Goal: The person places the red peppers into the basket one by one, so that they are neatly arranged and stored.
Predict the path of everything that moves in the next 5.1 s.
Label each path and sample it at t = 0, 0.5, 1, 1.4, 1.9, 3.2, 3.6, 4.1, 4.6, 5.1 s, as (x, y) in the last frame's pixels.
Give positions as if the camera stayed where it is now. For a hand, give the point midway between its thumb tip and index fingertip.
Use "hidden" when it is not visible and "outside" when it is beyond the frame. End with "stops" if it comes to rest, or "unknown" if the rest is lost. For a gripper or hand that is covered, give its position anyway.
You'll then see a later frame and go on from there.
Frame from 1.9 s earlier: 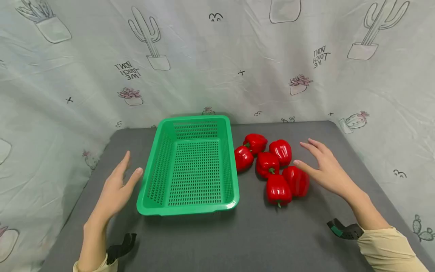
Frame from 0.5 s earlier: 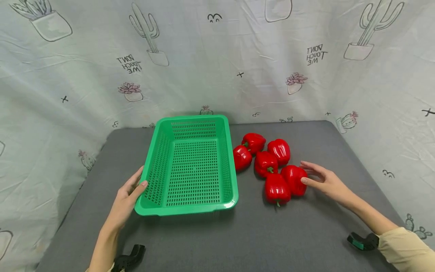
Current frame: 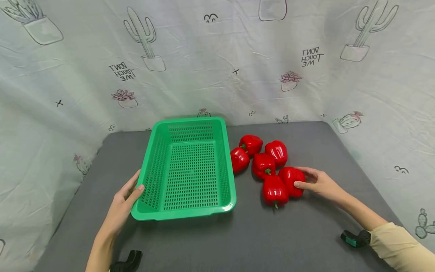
red bell pepper: (292, 182) (292, 183) (292, 182) (293, 183) (294, 181) (224, 143) (185, 134) (177, 136) (173, 144) (170, 144)
right hand: (294, 178) (294, 180) (294, 179) (295, 179) (297, 176) (224, 136) (185, 130) (176, 132) (172, 140) (169, 140)

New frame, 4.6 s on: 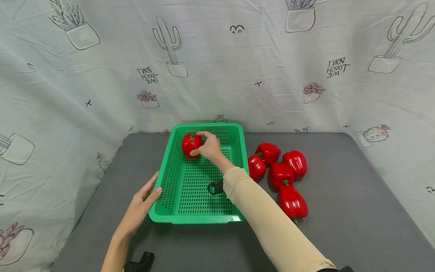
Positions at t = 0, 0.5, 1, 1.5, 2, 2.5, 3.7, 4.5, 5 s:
right hand: (190, 143) (188, 142) (189, 142) (188, 143) (189, 142) (189, 138) (242, 140) (296, 191) (297, 198)

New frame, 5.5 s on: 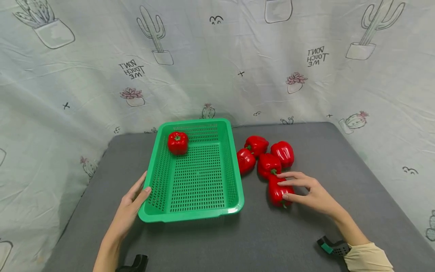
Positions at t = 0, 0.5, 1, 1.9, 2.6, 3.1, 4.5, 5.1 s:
right hand: (281, 194) (279, 194) (278, 193) (276, 197) (274, 198) (273, 198) (275, 192) (279, 186)

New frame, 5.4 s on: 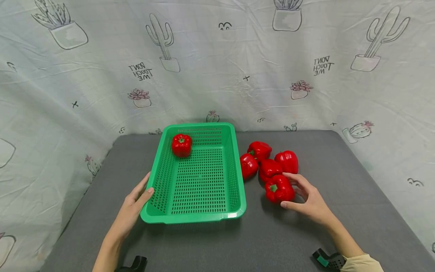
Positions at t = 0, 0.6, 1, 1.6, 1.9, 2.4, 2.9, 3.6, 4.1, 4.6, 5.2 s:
red bell pepper: (279, 190) (281, 188) (279, 185) (228, 149) (190, 144) (180, 157) (180, 161) (176, 162) stops
right hand: (282, 190) (284, 189) (283, 186) (231, 147) (191, 141) (179, 155) (180, 159) (175, 162) (175, 161) (175, 154) (177, 151)

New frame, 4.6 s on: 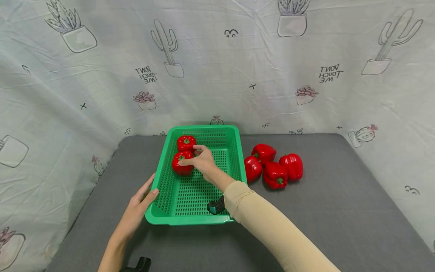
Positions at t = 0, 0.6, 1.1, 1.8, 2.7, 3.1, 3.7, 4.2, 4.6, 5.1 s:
right hand: (183, 154) (184, 151) (185, 150) (186, 144) (271, 169) (285, 168) (295, 164) (296, 162) (296, 159) (295, 157)

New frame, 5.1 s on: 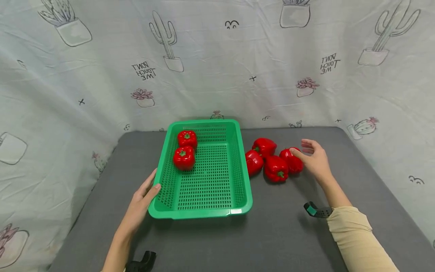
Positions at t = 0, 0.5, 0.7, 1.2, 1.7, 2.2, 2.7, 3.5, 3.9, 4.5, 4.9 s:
red bell pepper: (292, 161) (292, 161) (292, 159) (292, 159) (292, 160) (293, 161) (296, 163) (300, 154) (294, 151) (283, 149) (270, 152)
right hand: (297, 145) (294, 147) (293, 148) (292, 150) (291, 152) (295, 154) (299, 155) (305, 146) (299, 143) (286, 141) (272, 144)

